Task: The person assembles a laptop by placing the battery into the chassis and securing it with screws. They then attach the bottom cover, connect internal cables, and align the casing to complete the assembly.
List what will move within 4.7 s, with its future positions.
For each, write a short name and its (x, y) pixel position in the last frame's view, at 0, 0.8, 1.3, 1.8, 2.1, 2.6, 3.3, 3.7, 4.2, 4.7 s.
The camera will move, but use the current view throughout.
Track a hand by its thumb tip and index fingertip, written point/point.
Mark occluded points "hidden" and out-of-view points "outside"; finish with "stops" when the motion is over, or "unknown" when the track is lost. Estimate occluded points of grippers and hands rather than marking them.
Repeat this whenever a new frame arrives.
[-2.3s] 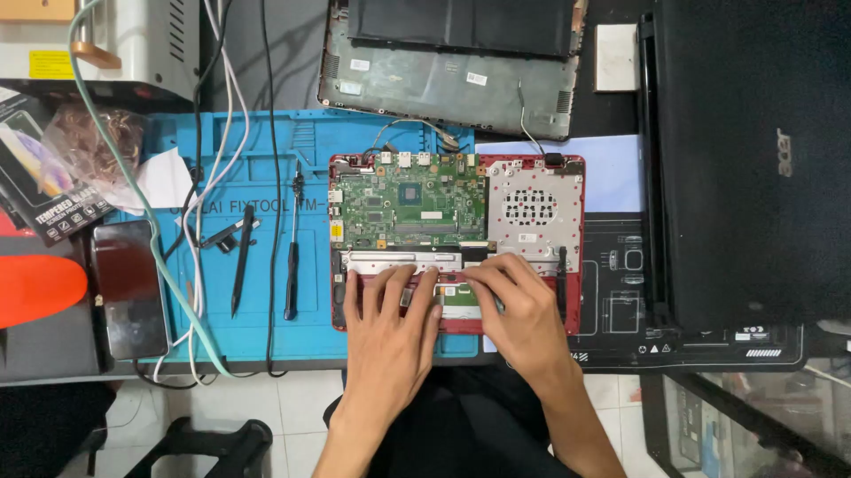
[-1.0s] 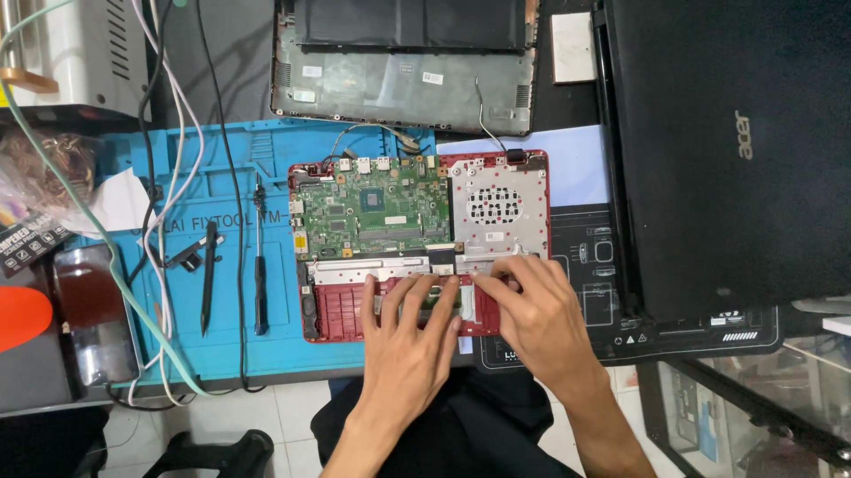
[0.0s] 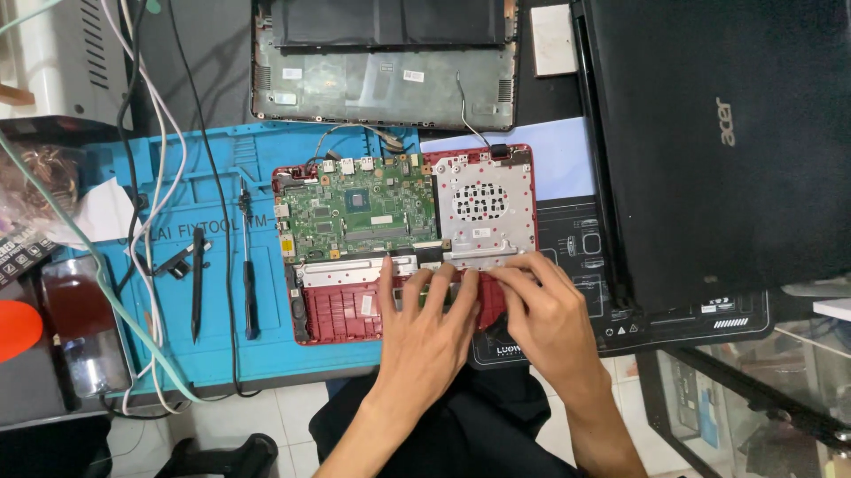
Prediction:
small black speaker module: hidden hidden hidden (536, 310) (532, 297) (530, 302) (534, 290) stops
left hand: (470, 312)/(470, 271) (464, 316)/(468, 274) (483, 324)/(483, 279) (489, 323)/(484, 281) (499, 329)/(494, 279) (503, 329)/(499, 278) (512, 333)/(508, 281) (510, 336)/(508, 284) (508, 330)/(508, 285) (516, 321)/(510, 282)
right hand: (505, 282)/(495, 267) (500, 303)/(498, 289) (506, 296)/(506, 287) (511, 300)/(527, 268) (524, 304)/(539, 279) (516, 310)/(542, 271) (517, 299)/(542, 272) (526, 292)/(545, 273) stops

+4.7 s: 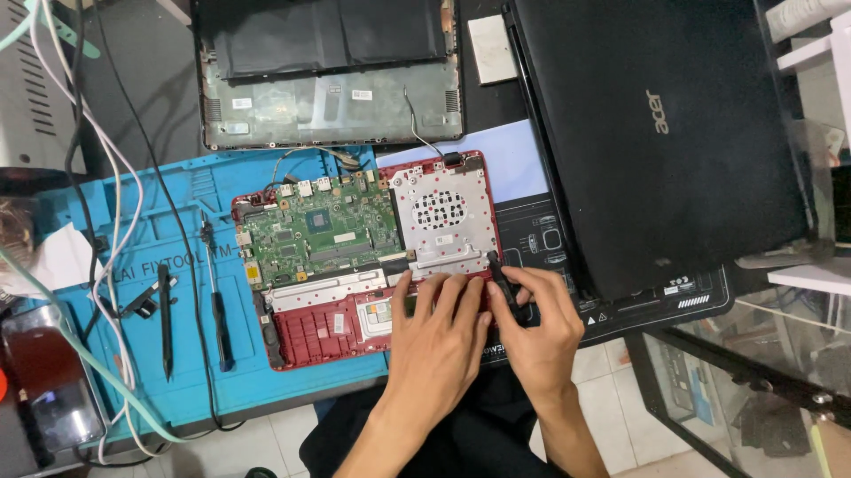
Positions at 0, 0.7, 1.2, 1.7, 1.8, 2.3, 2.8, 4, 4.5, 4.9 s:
right hand: (495, 283)/(509, 265) (501, 287)/(509, 273) (502, 289)/(509, 273) (502, 287)/(510, 278) (502, 285)/(511, 276) (493, 277)/(500, 268) (502, 280)/(515, 272) (505, 287)/(512, 286) (512, 289)/(515, 282) (514, 290)/(516, 281)

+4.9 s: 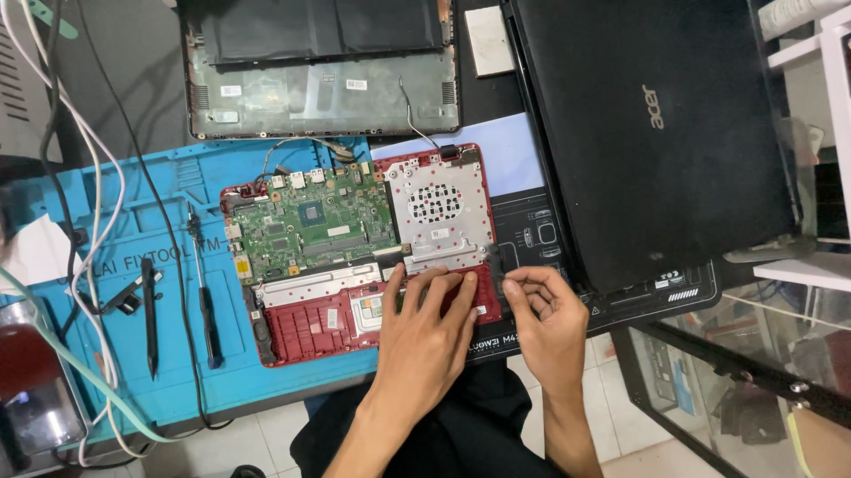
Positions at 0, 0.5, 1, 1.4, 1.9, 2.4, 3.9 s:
left hand: (471, 316)/(472, 273) (470, 315)/(472, 273) (472, 315)/(473, 273) (472, 316)/(473, 274) (470, 315)/(472, 274) (471, 316)/(474, 273) (470, 297)/(487, 244)
right hand: (507, 284)/(509, 275) (504, 285)/(510, 266) (505, 278)/(507, 264) (500, 280)/(505, 264) (497, 277)/(498, 250) (489, 277)/(498, 248) (489, 277)/(495, 251)

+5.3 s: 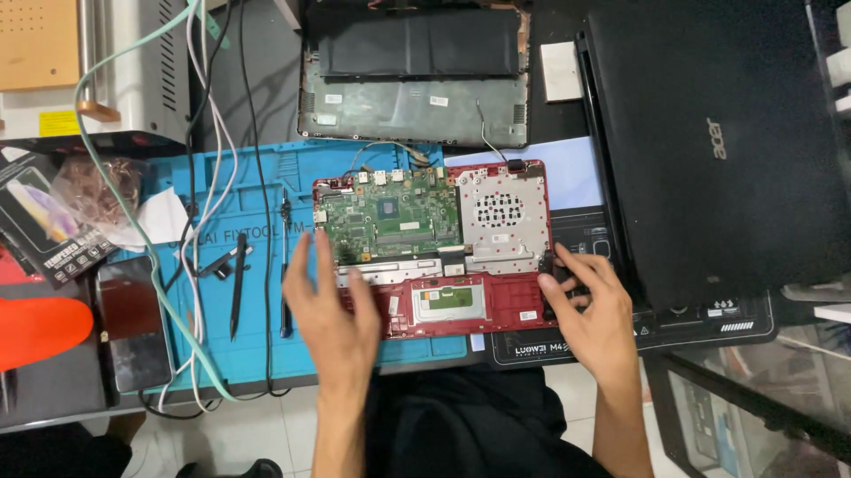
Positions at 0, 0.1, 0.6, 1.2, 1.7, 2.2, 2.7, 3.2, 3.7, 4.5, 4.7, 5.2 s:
flat black laptop battery: (418, 44) (418, 44) (418, 44) (418, 44) (418, 44) (418, 44) (429, 34) (418, 83) (431, 258) (436, 283) stops
left hand: (354, 274)/(320, 232) (339, 282)/(304, 245) (343, 280)/(310, 244) (343, 274)/(318, 232) (334, 276)/(316, 230) (349, 184)/(336, 148) (354, 62)/(319, 10) (322, 120)/(261, 61) (322, 292)/(312, 265) (334, 282)/(323, 273) stops
right hand: (543, 278)/(557, 245) (546, 272)/(553, 243) (548, 265)/(557, 236) (548, 252)/(556, 223) (549, 249)/(558, 235) (537, 125)/(543, 87) (528, 68)/(549, 11) (544, 98)/(561, 51) (544, 256)/(560, 252) (552, 271)/(552, 252) (548, 274)/(548, 252) (554, 291)/(556, 243)

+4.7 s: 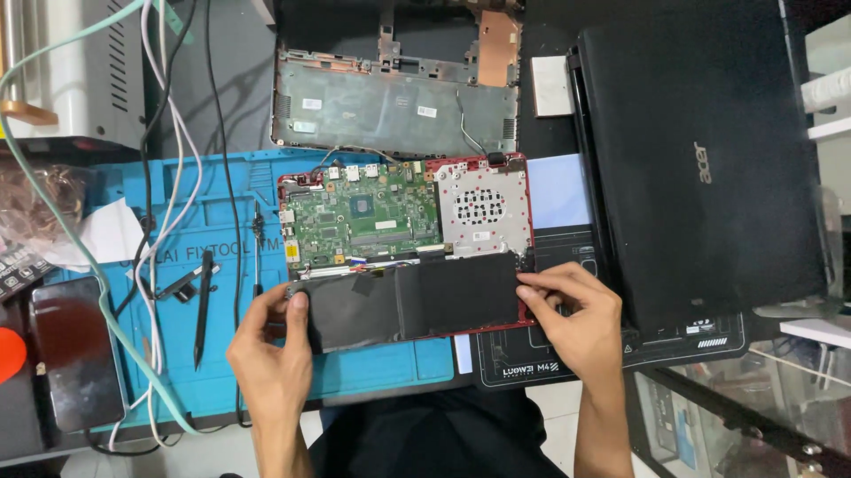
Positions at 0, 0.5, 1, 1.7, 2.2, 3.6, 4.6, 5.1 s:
left hand: (299, 296)/(289, 286) (301, 294)/(289, 289) (301, 291)/(291, 287) (303, 293)/(291, 283) (300, 292)/(291, 285) (317, 304)/(290, 279) stops
right hand: (523, 291)/(524, 269) (530, 309)/(532, 261) (531, 293)/(527, 247) (521, 295)/(526, 254) (518, 296)/(520, 253) (511, 306)/(521, 254) (515, 301)/(527, 254) (521, 296)/(531, 254)

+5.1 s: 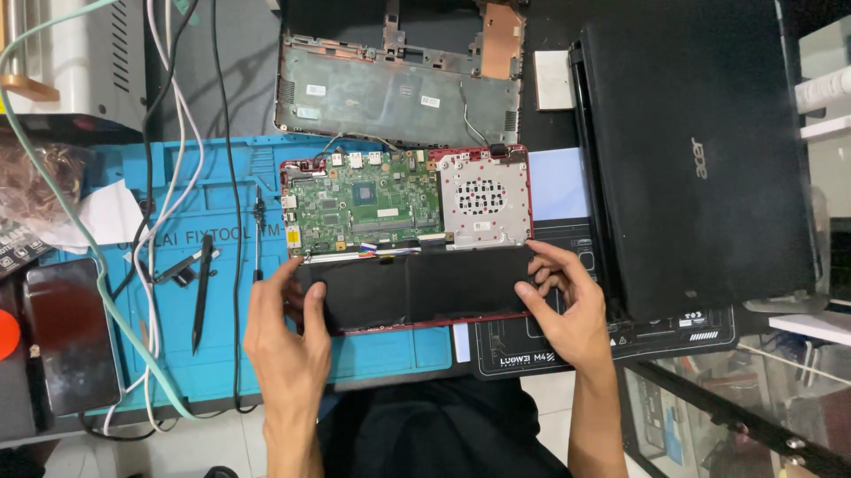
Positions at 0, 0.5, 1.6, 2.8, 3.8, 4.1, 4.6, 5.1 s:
left hand: (319, 288)/(295, 261) (321, 286)/(298, 261) (319, 288)/(292, 259) (319, 289)/(291, 268) (310, 305)/(290, 273) (309, 309)/(298, 276) (312, 300)/(299, 273) (327, 306)/(314, 267)
right hand: (520, 288)/(531, 247) (521, 286)/(534, 245) (514, 283)/(520, 240) (501, 281)/(511, 239) (336, 340)/(326, 254) (334, 336)/(324, 256) (338, 338)/(327, 254) (357, 343)/(344, 278)

